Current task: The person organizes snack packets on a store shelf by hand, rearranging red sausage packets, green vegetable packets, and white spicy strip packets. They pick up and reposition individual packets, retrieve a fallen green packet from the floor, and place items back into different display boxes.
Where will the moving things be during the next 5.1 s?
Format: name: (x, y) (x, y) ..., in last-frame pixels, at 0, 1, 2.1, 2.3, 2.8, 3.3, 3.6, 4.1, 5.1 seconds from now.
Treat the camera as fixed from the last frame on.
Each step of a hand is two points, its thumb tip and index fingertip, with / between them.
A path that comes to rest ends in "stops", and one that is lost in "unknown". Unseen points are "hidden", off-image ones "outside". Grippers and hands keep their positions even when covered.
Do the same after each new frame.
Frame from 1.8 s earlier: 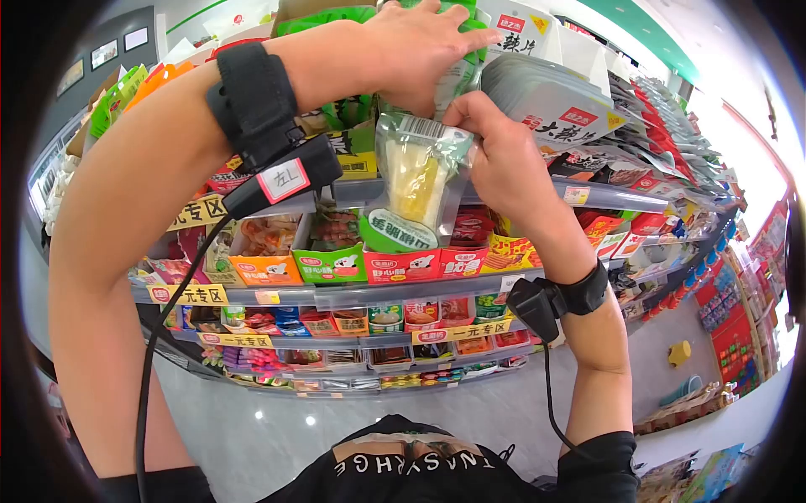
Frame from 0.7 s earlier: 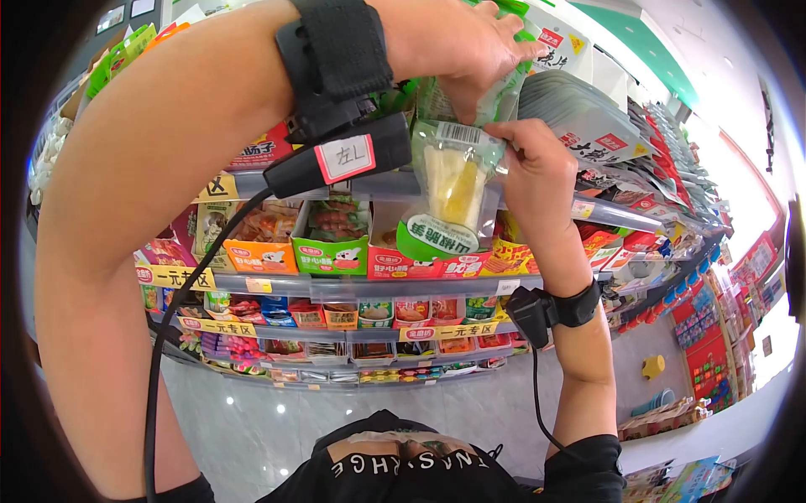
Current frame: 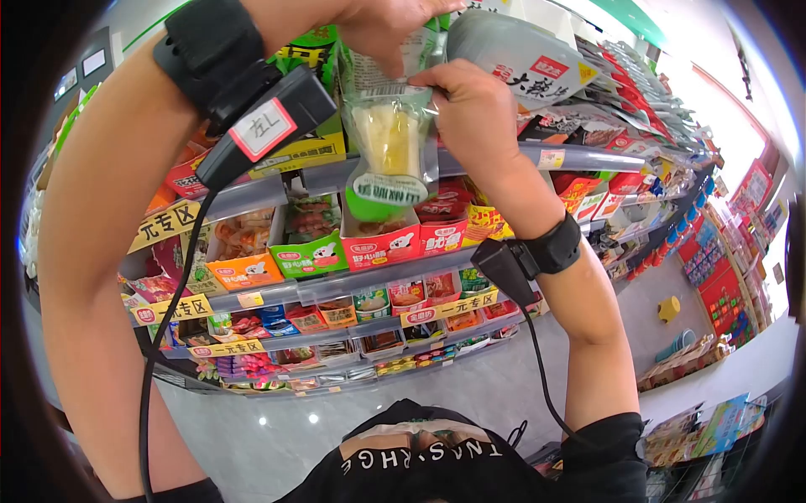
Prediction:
green and clear bamboo shoot packet: (392, 153) (387, 146) (402, 55) (403, 57) (400, 76) (403, 77) (400, 82) (395, 67) (474, 70)
left hand: (391, 79)/outside (359, 194)/(392, 145) (369, 47)/(391, 8) (369, 52)/(391, 12) (366, 74)/(388, 38) (369, 78)/(379, 48) (374, 77)/(386, 51) (389, 27)/(381, 13) unknown
right hand: (429, 92)/(417, 83) (432, 99)/(423, 92) (425, 83)/(435, 73) (423, 86)/(434, 73) (420, 94)/(431, 82) (418, 99)/(427, 84) (418, 95)/(431, 84) (432, 89)/(449, 76) unknown

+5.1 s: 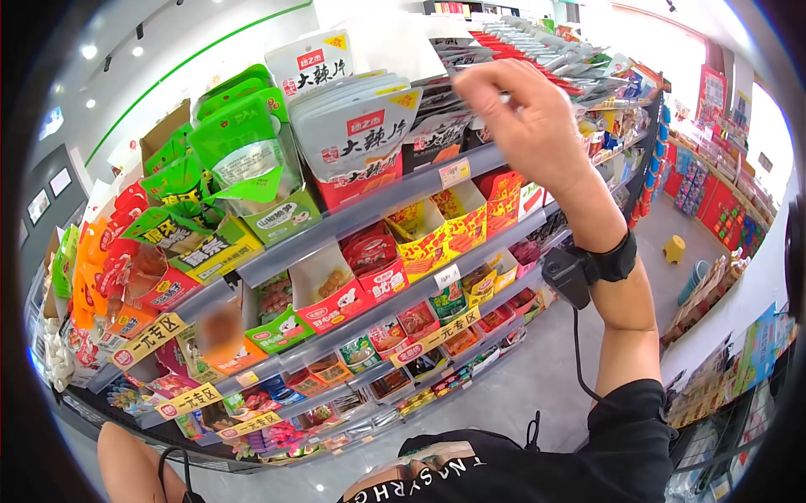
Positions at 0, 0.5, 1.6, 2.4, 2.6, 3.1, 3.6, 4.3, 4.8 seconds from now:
stack of white spicy strip packets: (359, 132) hidden hidden (351, 120) (340, 133) (330, 146) (335, 134) (338, 135) (336, 122)

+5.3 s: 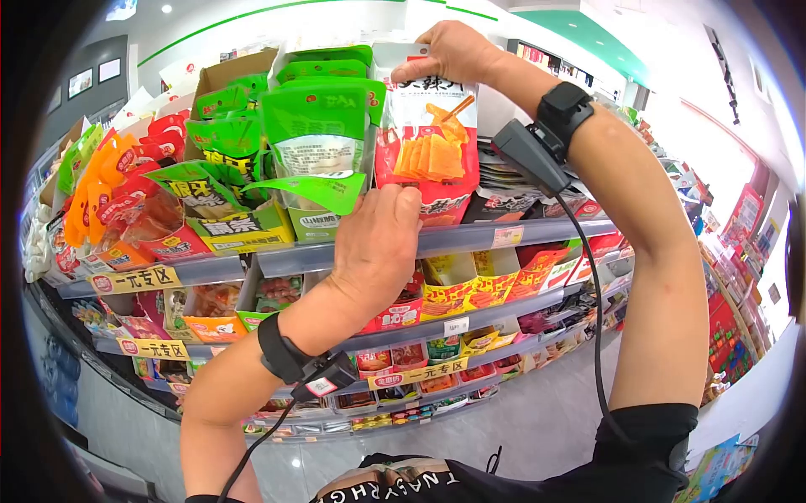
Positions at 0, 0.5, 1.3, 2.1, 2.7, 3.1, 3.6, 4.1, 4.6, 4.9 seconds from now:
stack of white spicy strip packets: (428, 131) (427, 137) (423, 130) (434, 120) (449, 161) (454, 153) (468, 157) (466, 200) (462, 211) (468, 212)
left hand: (410, 226)/(416, 206) (407, 232)/(415, 195) (411, 223)/(415, 203) (432, 233)/(447, 184) (450, 131)/(460, 110) (447, 87)/(433, 59) (464, 145)/(428, 108) (477, 165)/(452, 118) (470, 200)/(468, 149) (479, 179)/(465, 133)
right hand: (393, 90)/(421, 67) (400, 97)/(390, 29) (430, 151)/(430, 96) (437, 97)/(447, 66) (469, 106)/(478, 86) (510, 194)/(512, 176) (525, 206)/(540, 179) (517, 253)/(525, 242) (506, 275)/(516, 265) (504, 277)/(516, 266)

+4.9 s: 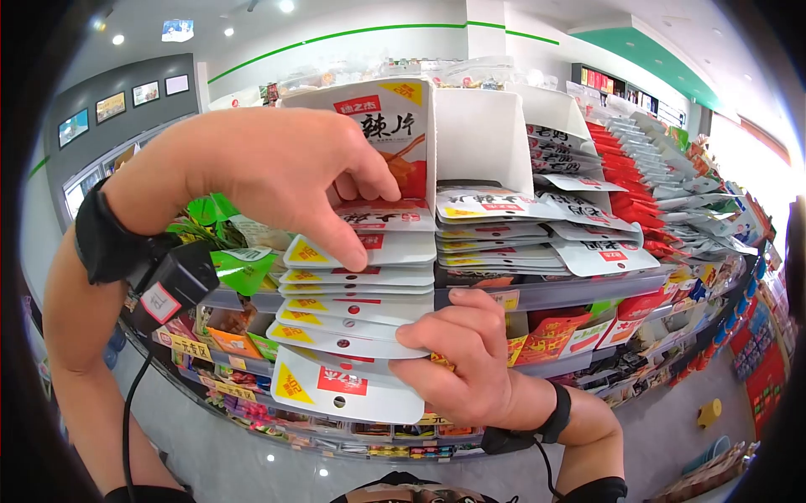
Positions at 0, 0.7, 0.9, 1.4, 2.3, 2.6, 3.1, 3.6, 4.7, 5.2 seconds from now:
stack of white spicy strip packets: (358, 296) (361, 304) (359, 293) (360, 216) (368, 226) (370, 231) (381, 225) (366, 207) (379, 197) (381, 214)
left hand: (350, 263)/(377, 199) (338, 278)/(394, 211) (344, 251)/(384, 205) (370, 143)/(376, 125) (338, 226)/(370, 171) (337, 226)/(365, 168) (345, 232)/(371, 180) (362, 153)/(371, 135) (361, 201)/(393, 128) (360, 202)/(408, 122)
right hand: (408, 368)/(403, 363) (409, 366)/(401, 360) (410, 361)/(401, 351) (416, 271)/(406, 258) (439, 268)/(414, 247) (392, 323)/(387, 329) (391, 307)/(380, 276) (382, 298)/(378, 272) (377, 278)/(392, 270) (383, 291)/(387, 268)

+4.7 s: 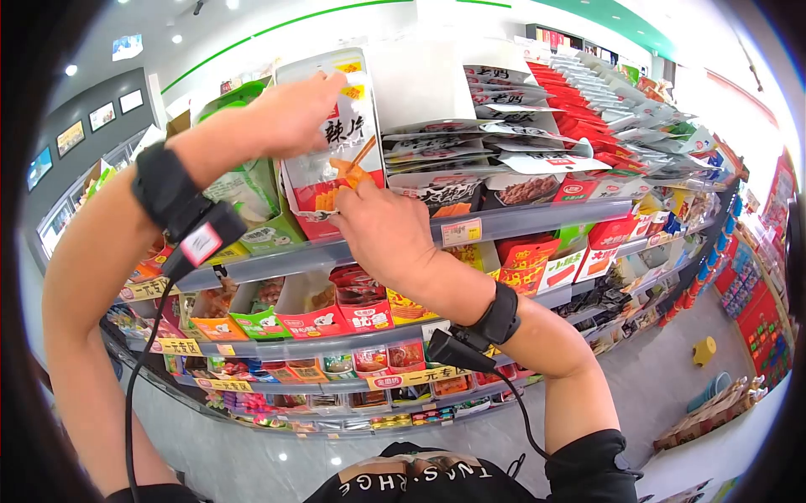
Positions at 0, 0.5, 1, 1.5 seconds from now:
stack of white spicy strip packets: (332, 143) (333, 153) (323, 157) (324, 160)
left hand: (316, 150)/(339, 82) (314, 146)/(347, 65) (298, 123)/(305, 77) (288, 149)/(301, 99)

